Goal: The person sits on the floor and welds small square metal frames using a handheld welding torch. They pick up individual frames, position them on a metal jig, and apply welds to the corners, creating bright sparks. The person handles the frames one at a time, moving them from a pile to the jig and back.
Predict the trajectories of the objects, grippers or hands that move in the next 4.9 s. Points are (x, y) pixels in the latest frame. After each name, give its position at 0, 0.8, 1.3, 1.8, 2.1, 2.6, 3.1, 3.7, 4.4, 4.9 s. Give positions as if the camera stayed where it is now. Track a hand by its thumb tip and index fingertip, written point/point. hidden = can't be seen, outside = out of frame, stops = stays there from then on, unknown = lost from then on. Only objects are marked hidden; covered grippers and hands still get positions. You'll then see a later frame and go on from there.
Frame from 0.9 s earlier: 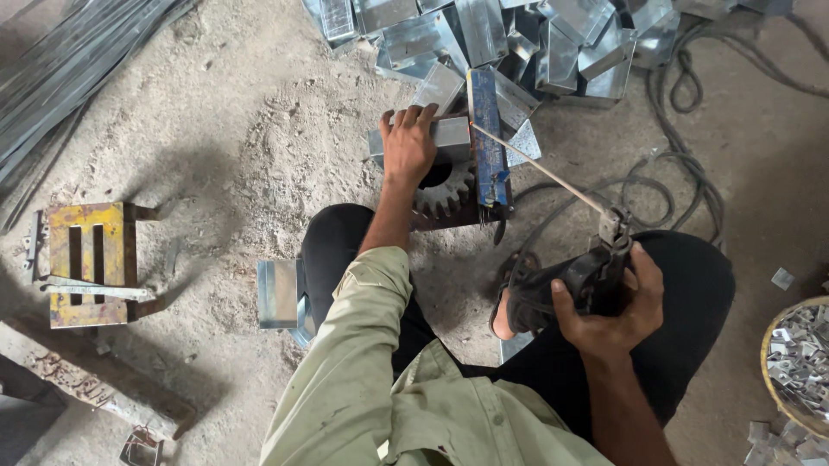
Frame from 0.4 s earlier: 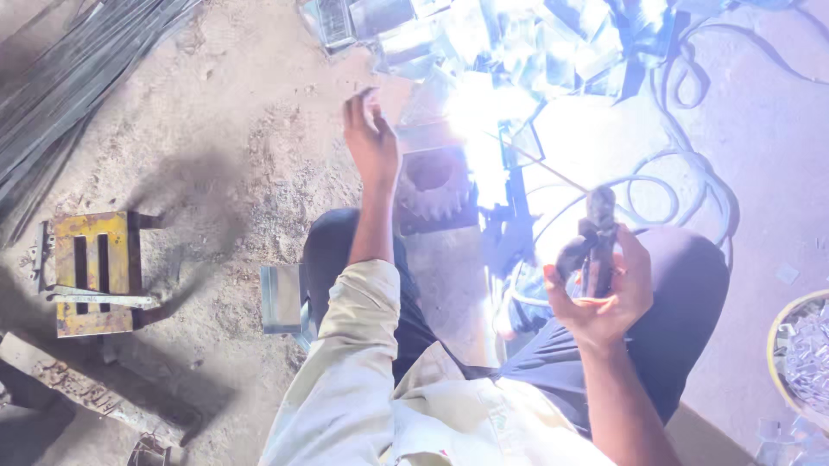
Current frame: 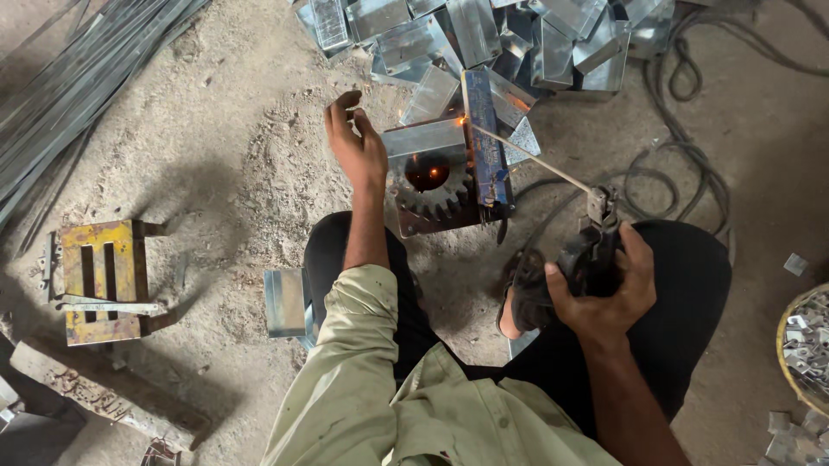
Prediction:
black welding electrode holder with rod: (597, 246) (597, 243) (609, 245) (613, 244) (602, 245) (585, 248) (587, 244) (586, 240) (586, 243) (624, 238)
galvanized rectangular metal frame: (424, 137) (424, 137) (424, 137) (429, 115) (408, 123) stops
left hand: (355, 112)/(356, 95) (362, 115)/(357, 94) (380, 111)/(367, 91) (432, 136)/(413, 122) (403, 118)/(397, 116) (405, 122)/(409, 129) (406, 125)/(401, 130) (339, 142)/(347, 144) (344, 144)/(351, 144) (396, 117)/(392, 118)
right hand: (551, 263)/(626, 226) (550, 259)/(621, 224) (559, 261)/(640, 227) (561, 260)/(642, 228) (555, 265)/(633, 229) (542, 266)/(613, 228) (541, 266)/(609, 228) (540, 263)/(609, 225) (542, 265)/(607, 226) (571, 256)/(660, 230)

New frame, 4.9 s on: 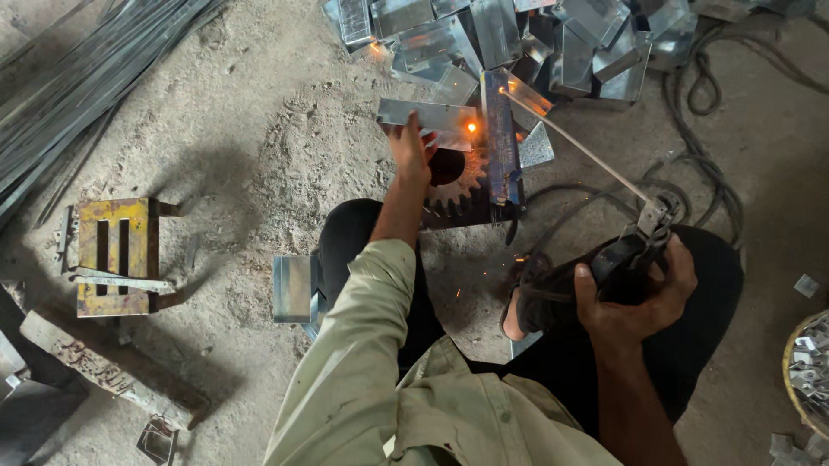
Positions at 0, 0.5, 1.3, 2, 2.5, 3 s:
black welding electrode holder with rod: (637, 250) (655, 267) (616, 244) (601, 237) (601, 247) (605, 252)
galvanized rectangular metal frame: (291, 287) (291, 287) (274, 290) (315, 136) (433, 137) (435, 135)
right hand: (582, 265)/(674, 243) (600, 274)/(700, 262) (582, 262)/(653, 249) (550, 256)/(629, 226) (555, 262)/(633, 233) (556, 269)/(634, 237)

